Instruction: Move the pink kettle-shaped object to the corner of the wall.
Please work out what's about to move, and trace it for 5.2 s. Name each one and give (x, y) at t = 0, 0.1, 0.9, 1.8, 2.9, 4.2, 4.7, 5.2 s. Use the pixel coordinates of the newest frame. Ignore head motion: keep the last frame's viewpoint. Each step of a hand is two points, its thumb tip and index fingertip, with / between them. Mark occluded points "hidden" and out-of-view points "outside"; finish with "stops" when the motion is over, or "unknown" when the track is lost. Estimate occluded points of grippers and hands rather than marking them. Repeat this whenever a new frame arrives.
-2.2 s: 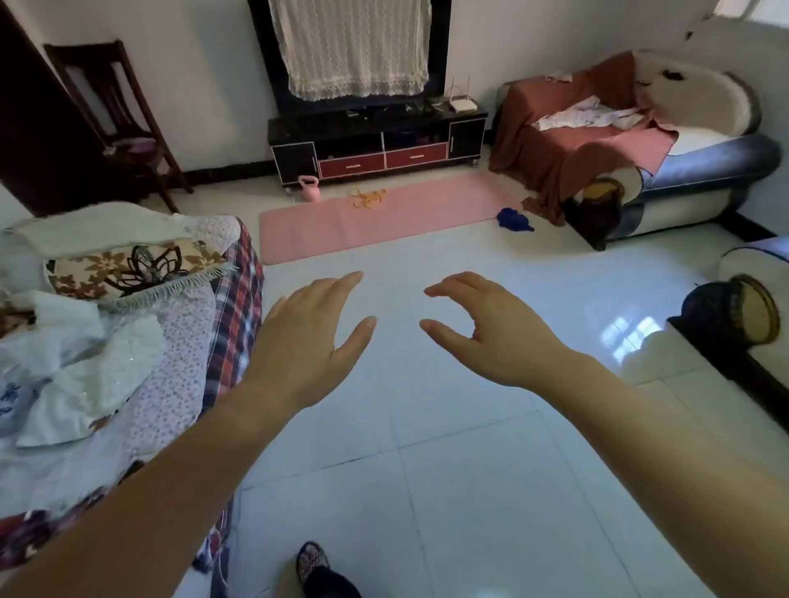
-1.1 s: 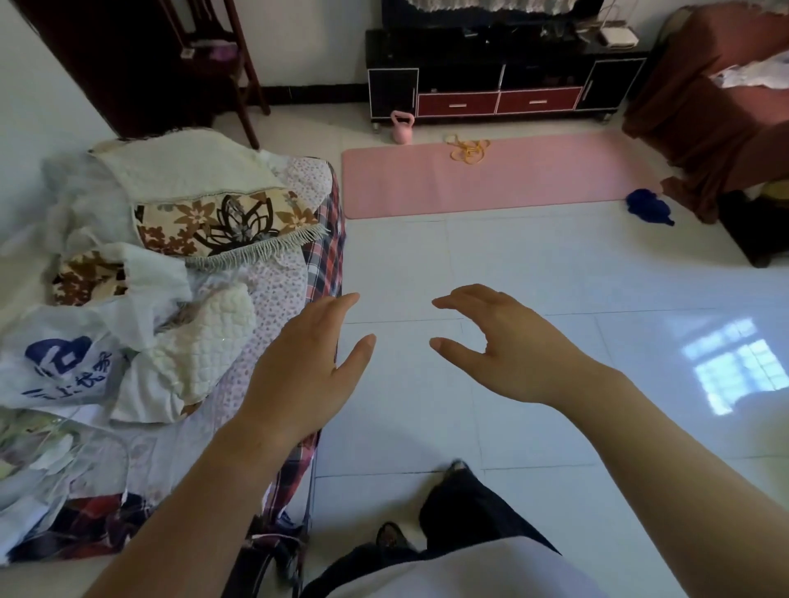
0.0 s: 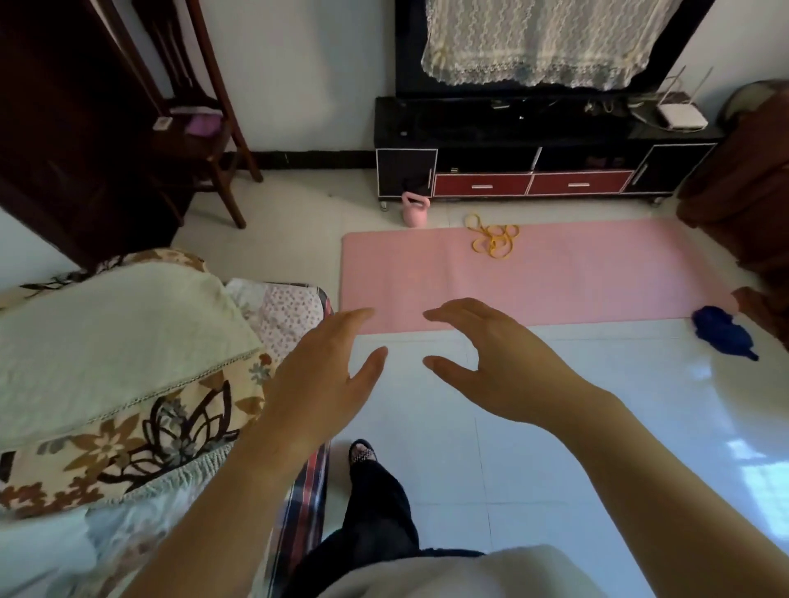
left hand: (387, 346)/(379, 301) (367, 286)/(364, 250) (349, 98)/(348, 84) (342, 28)/(341, 21) outside outside (377, 53)/(386, 58) (398, 150)/(405, 151)
right hand: (422, 356)/(417, 306) (398, 293)/(395, 253) (381, 92)/(383, 80) (359, 30)/(360, 27) outside outside (374, 57)/(384, 59) (401, 153)/(409, 153)

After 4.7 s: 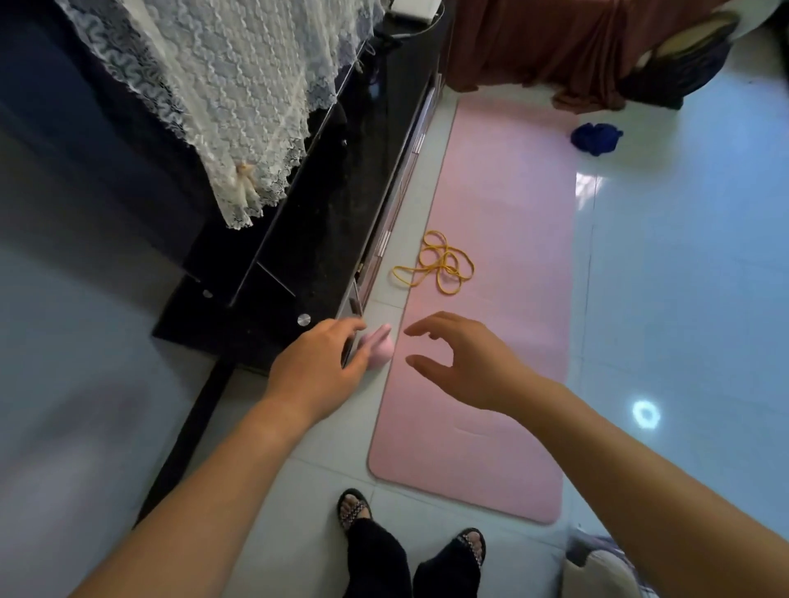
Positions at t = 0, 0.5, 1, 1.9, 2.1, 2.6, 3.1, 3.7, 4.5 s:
pink kettlebell: (378, 348) (378, 348) (378, 348) (379, 358) (380, 359) (379, 368) (369, 417) (328, 467) (263, 504)
left hand: (373, 339)/(367, 318) (379, 351)/(378, 338) (371, 350)/(367, 336) (369, 355)/(370, 345) (370, 356)/(371, 347) (369, 367)/(370, 356) (358, 419)/(358, 404) (314, 476)/(309, 460) (239, 517)/(238, 502)
right hand: (407, 357)/(402, 330) (396, 349)/(394, 335) (385, 341)/(384, 329) (381, 351)/(379, 341) (382, 351)/(379, 342) (383, 362)/(378, 353) (372, 408)/(363, 400) (329, 459)/(319, 454) (257, 496)/(248, 493)

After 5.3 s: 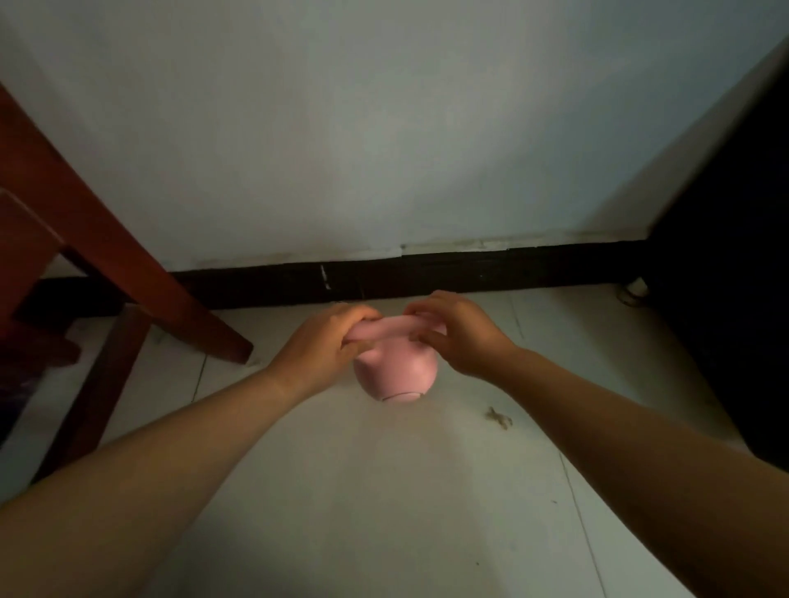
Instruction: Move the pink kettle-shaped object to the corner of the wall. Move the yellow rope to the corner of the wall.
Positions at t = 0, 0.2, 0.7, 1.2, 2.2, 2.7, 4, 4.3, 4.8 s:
pink kettlebell: (394, 361) (361, 376) (339, 387) (339, 378) (319, 326) (319, 323) (356, 337) (356, 337) hidden
left hand: (373, 344)/(378, 317) (336, 355)/(344, 334) (302, 365)/(310, 344) (296, 357)/(302, 333) (282, 298)/(289, 278) (294, 288)/(293, 278) outside outside unknown
right hand: (412, 330)/(404, 311) (374, 347)/(367, 328) (338, 354)/(332, 337) (342, 346)/(336, 324) (328, 285)/(326, 273) (349, 288)/(356, 267) outside outside unknown

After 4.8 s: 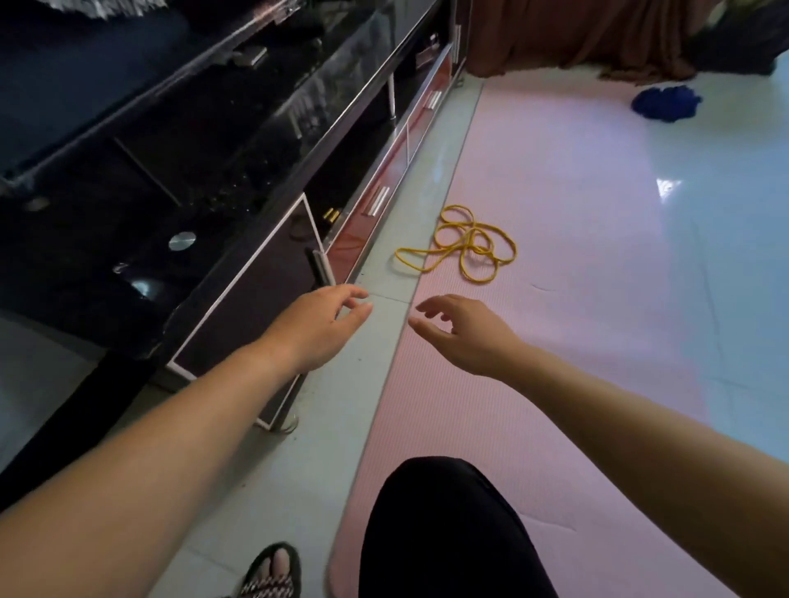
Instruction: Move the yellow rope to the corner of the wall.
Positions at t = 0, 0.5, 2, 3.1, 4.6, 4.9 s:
yellow rope: (465, 244) (465, 244) (465, 244) (464, 246) (461, 310) (401, 382)
left hand: (371, 301)/(371, 289) (437, 243)/(435, 238) (454, 293)/(456, 269) (450, 296)/(455, 276) (396, 333)/(401, 291) (340, 383)/(343, 333)
right hand: (408, 316)/(415, 303) (453, 248)/(462, 246) (469, 257)/(481, 241) (483, 269)/(482, 262) (454, 338)/(450, 331) (405, 369)/(399, 362)

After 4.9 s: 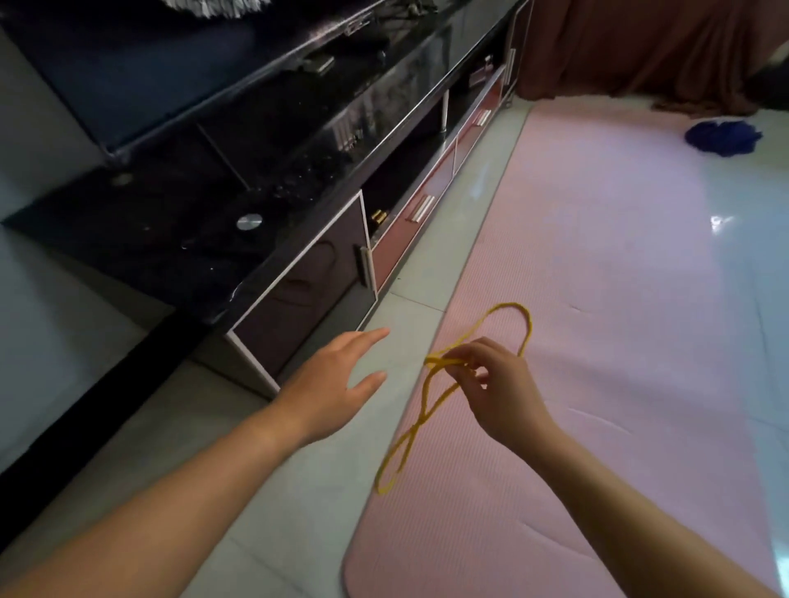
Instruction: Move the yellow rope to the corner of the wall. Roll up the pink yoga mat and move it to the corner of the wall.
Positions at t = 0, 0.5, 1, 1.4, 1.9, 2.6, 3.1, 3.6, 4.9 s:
yellow rope: (444, 376) (356, 423) (119, 505) outside outside (73, 565) stops
left hand: (385, 369)/(391, 321) (239, 475)/(242, 422) outside outside outside outside outside outside/(6, 588) (471, 503)/(466, 462)
right hand: (449, 364)/(442, 356) (304, 436)/(299, 426) outside outside outside outside outside outside/(31, 575) (485, 511)/(491, 472)

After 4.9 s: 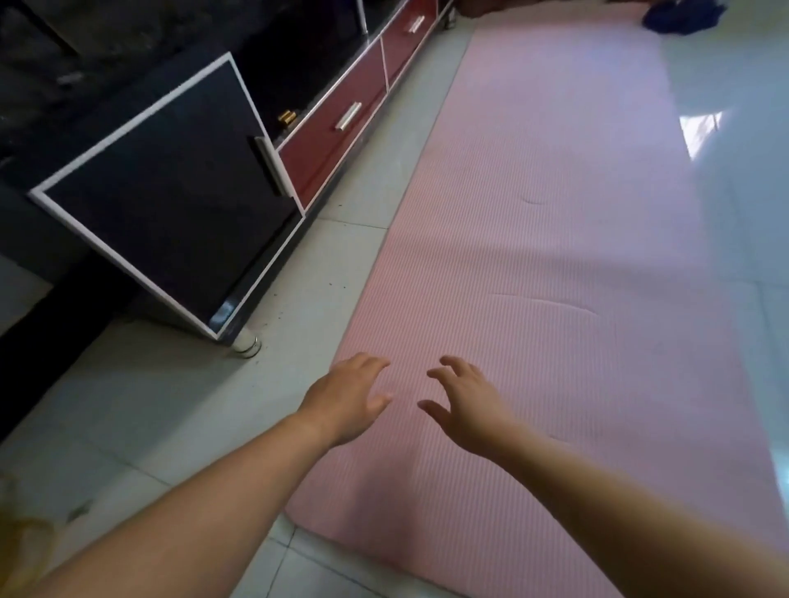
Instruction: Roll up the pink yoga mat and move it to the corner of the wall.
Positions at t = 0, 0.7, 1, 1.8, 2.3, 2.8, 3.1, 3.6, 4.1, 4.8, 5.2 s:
pink yoga mat: (549, 247) (549, 247) (549, 247) (549, 247) (506, 333) (494, 273) (495, 260) (509, 261) (513, 273) stops
left hand: (397, 388)/(393, 350) (390, 418)/(408, 384) (419, 465)/(437, 423) (405, 508)/(417, 457) (415, 477)/(422, 448) (420, 441)/(428, 428) (423, 400)/(432, 379) (419, 389)/(434, 363) (438, 396)/(455, 370) (450, 424)/(455, 390) (450, 438)/(464, 391)
right hand: (417, 397)/(427, 361) (466, 454)/(471, 405) (453, 484)/(473, 433) outside/(466, 538) (471, 535)/(476, 529) (489, 457)/(489, 437) (509, 487)/(497, 426) (502, 439)/(502, 392) (525, 430)/(535, 414) (502, 439)/(510, 382) (544, 483)/(531, 428)

